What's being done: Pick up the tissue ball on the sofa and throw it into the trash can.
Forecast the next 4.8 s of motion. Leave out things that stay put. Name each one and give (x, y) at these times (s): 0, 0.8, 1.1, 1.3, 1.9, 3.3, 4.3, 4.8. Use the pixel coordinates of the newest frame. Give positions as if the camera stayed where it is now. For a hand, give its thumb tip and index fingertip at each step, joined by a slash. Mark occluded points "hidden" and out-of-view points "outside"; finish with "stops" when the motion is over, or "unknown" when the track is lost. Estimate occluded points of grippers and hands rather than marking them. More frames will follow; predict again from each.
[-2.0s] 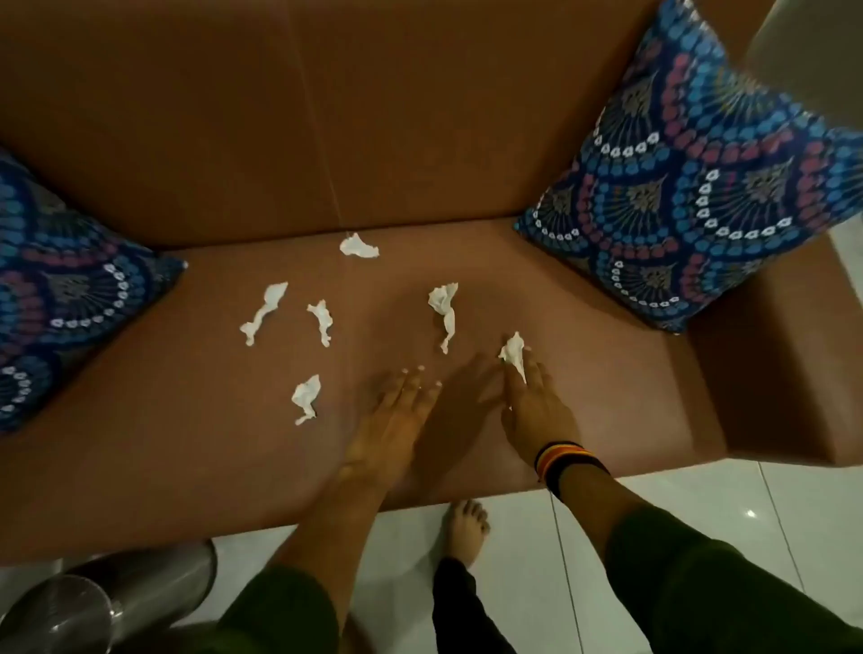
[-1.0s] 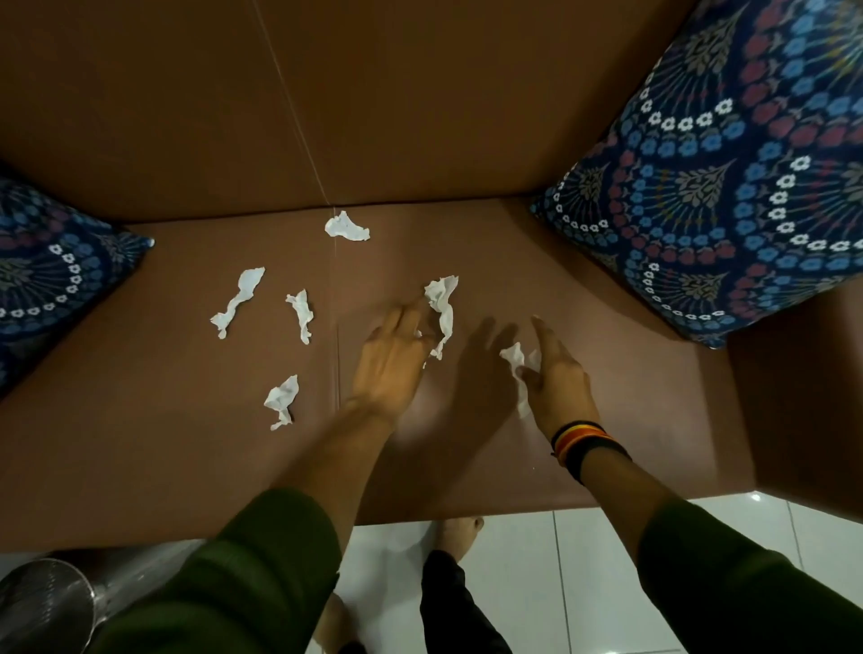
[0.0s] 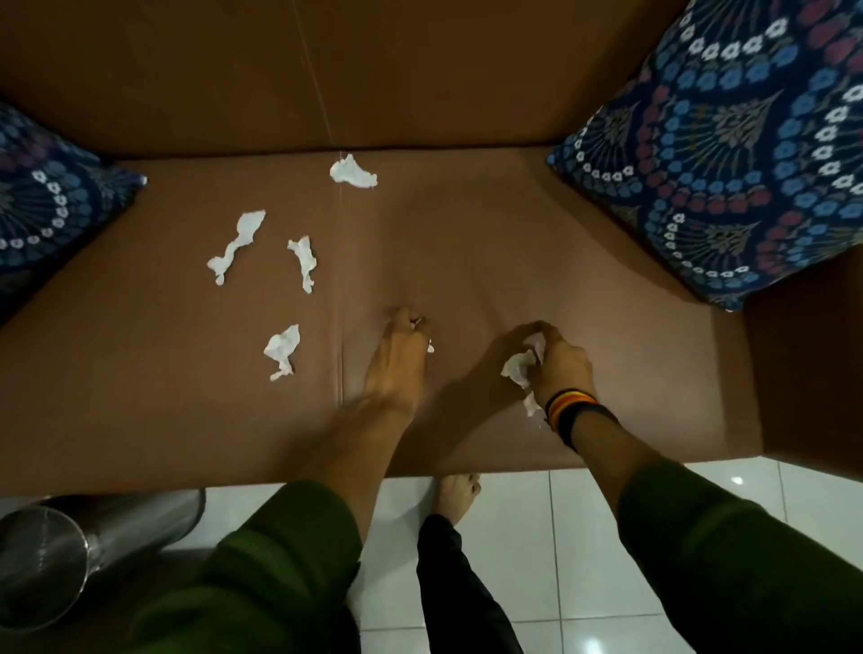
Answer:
crumpled white tissue: (523, 369) (67, 529) outside (11, 574) hidden hidden hidden hidden
crumpled white tissue: (427, 344) (21, 582) outside outside hidden hidden hidden hidden
crumpled white tissue: (236, 244) (236, 244) (236, 244) (236, 244) (236, 244) (300, 219) (119, 356) hidden
crumpled white tissue: (305, 262) (305, 262) (305, 262) (305, 262) (305, 262) (357, 213) (170, 360) (1, 555)
left hand: (414, 357)/(428, 320) (21, 590)/(36, 571) outside outside (26, 520)/outside (282, 237)/(294, 192) (112, 382)/(133, 379) outside
right hand: (540, 360)/(539, 330) (102, 512)/(87, 521) (11, 564)/outside (9, 573)/(15, 563) (83, 501)/(35, 440) (357, 211)/(353, 205) (168, 364)/(146, 372) outside

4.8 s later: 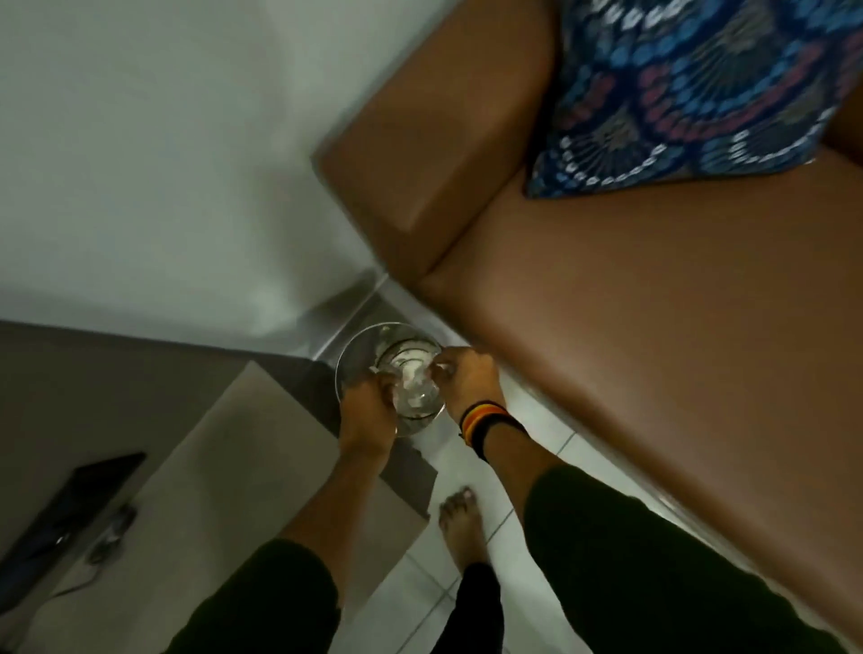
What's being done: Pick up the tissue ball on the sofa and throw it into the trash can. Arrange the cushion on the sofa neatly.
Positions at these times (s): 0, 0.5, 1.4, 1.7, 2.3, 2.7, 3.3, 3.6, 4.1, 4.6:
crumpled white tissue: hidden hidden outside outside (412, 370) hidden hidden hidden hidden hidden
blue patterned cushion: (694, 74) (694, 74) (694, 74) (694, 74) (694, 74) (694, 74) (709, 0) outside outside outside
left hand: (389, 383)/(395, 381) (463, 393)/(454, 323) outside outside (399, 369)/(401, 368) (399, 393)/(384, 362) outside outside outside outside
right hand: (440, 366)/(433, 367) (511, 382)/(502, 328) outside outside (433, 366)/(428, 370) (434, 369)/(432, 348) outside outside outside outside

